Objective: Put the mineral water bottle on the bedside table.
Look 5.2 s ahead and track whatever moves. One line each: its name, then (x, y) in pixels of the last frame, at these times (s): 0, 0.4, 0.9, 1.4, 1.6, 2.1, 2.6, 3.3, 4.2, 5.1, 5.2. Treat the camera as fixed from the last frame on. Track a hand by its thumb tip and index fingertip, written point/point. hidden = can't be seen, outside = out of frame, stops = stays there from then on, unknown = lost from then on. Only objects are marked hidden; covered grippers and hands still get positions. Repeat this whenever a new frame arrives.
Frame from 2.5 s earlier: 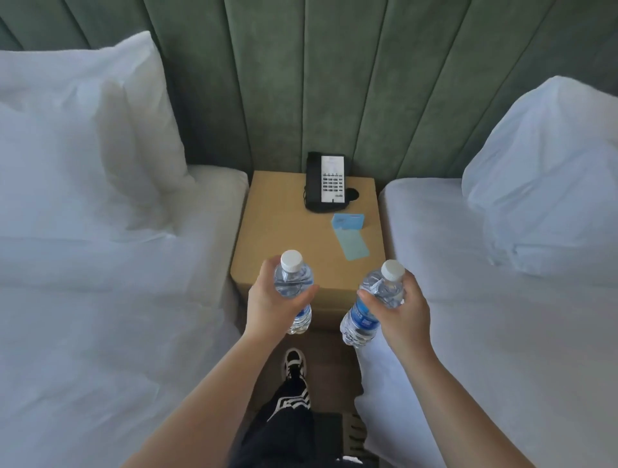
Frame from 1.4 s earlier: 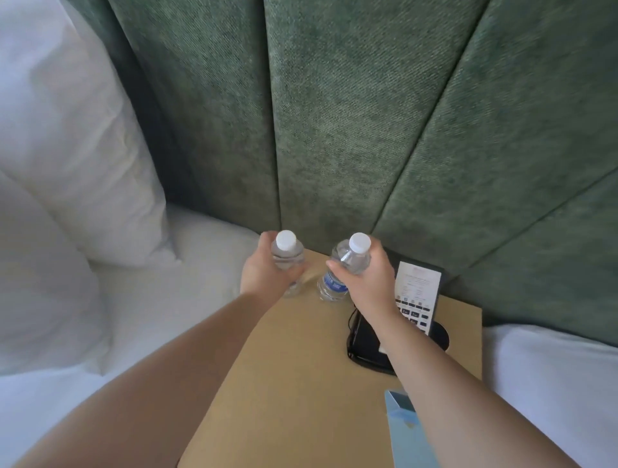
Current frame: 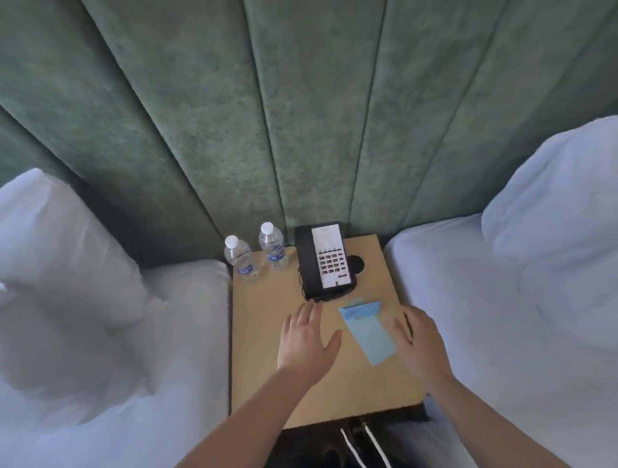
left hand: (337, 326)/(318, 297) (466, 396)/(452, 351) outside unknown
right hand: (393, 320)/(394, 310) (515, 426)/(521, 413) outside unknown

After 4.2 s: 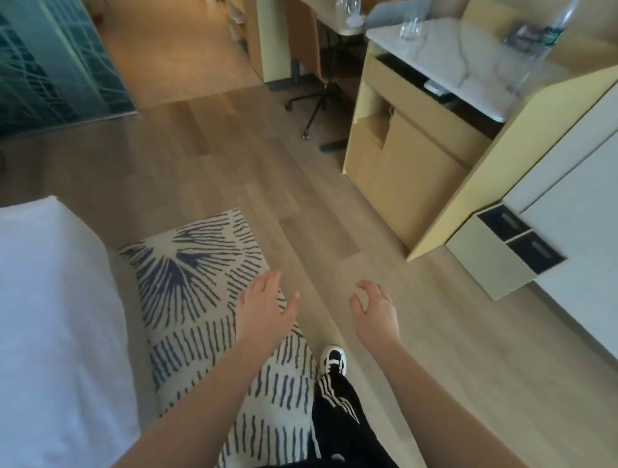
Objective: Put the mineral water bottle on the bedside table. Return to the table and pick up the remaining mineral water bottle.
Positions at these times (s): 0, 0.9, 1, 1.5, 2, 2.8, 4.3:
clear water bottle with blue label: (353, 8) (353, 8) (353, 8) (353, 8) (353, 8) (353, 8) outside
left hand: (295, 289)/(278, 265) (303, 99)/(291, 94) (296, 79)/(286, 74) (289, 34)/(282, 29) outside outside outside
right hand: (353, 292)/(356, 284) (327, 100)/(330, 101) (320, 79)/(324, 81) (311, 38)/(315, 40) (322, 1)/(325, 2) outside outside

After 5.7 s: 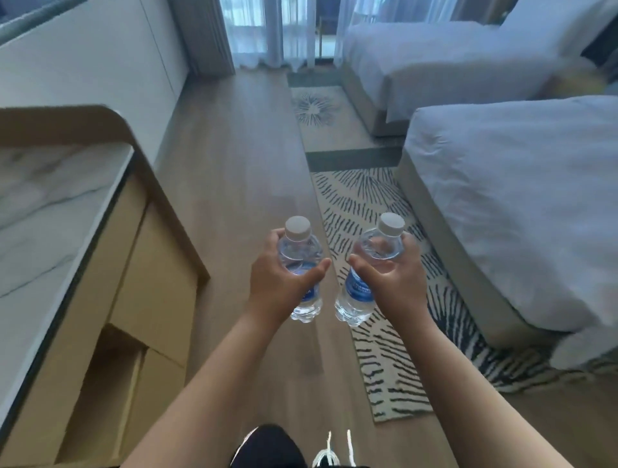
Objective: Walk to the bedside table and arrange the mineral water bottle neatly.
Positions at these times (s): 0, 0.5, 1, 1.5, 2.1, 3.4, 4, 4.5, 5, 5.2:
clear water bottle with blue label: (302, 269) (297, 164) (300, 105) (336, 65) (363, 43) (485, 28) (541, 23) (596, 26) outside outside
clear water bottle with blue label: (370, 270) (337, 166) (330, 104) (358, 69) (381, 42) (494, 34) (552, 30) (611, 30) outside outside
left hand: (328, 264)/(299, 234) (314, 152)/(298, 139) (312, 92)/(300, 86) (346, 53)/(339, 50) (372, 33)/(368, 32) (493, 21)/(493, 19) (550, 17)/(550, 15) (606, 19)/(603, 19) outside outside
right hand: (350, 259)/(377, 238) (325, 159)/(344, 150) (321, 98)/(336, 94) (352, 63)/(365, 61) (377, 38)/(388, 38) (495, 29)/(506, 29) (553, 25)/(565, 26) (610, 27)/outside outside outside

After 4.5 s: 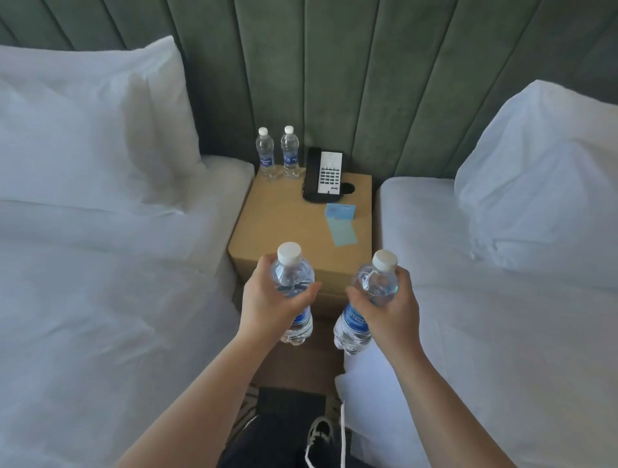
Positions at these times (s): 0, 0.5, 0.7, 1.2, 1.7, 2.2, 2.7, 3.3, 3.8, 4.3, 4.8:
clear water bottle with blue label: (294, 293) (315, 185) (321, 161) (348, 141) (354, 149) (351, 152) (353, 149) stops
clear water bottle with blue label: (366, 302) (374, 196) (371, 165) (378, 144) (375, 151) (369, 153) (369, 153) (369, 150) stops
left hand: (318, 285)/(290, 266) (334, 180)/(316, 167) (337, 156)/(322, 143) (359, 137)/(348, 129) (364, 147)/(353, 141) (358, 147)/(349, 142) (359, 148)/(352, 138) (356, 148)/(347, 138) stops
right hand: (347, 289)/(377, 265) (363, 189)/(386, 178) (362, 160)/(383, 152) (371, 139)/(386, 138) (367, 148)/(380, 147) (362, 155)/(374, 146) (368, 155)/(373, 144) (364, 149)/(378, 141) (365, 153)/(372, 140) (365, 149)/(373, 138) (362, 148)/(374, 138)

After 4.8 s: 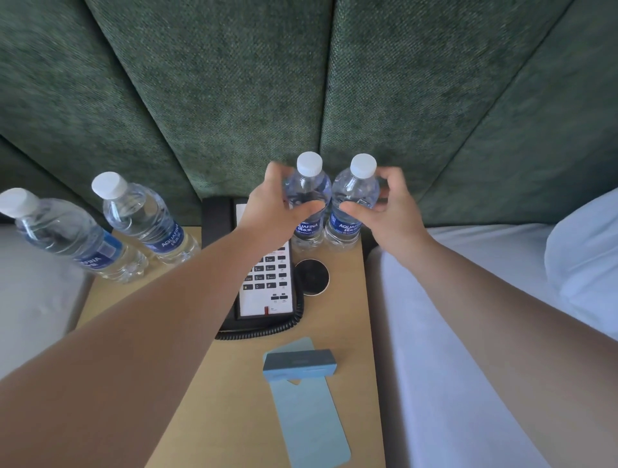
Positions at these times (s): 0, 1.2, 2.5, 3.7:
clear water bottle with blue label: (77, 237) (77, 237) (94, 203) (91, 201)
clear water bottle with blue label: (146, 220) (146, 220) (139, 206) (121, 200)
clear water bottle with blue label: (351, 201) (337, 202) stops
left hand: (320, 201)/(294, 177) (73, 278)/(61, 267) (82, 192)/(70, 177) (72, 186)/(50, 169)
right hand: (339, 205)/(366, 175) (149, 251)/(177, 211) (114, 213)/(136, 179) (84, 204)/(118, 157)

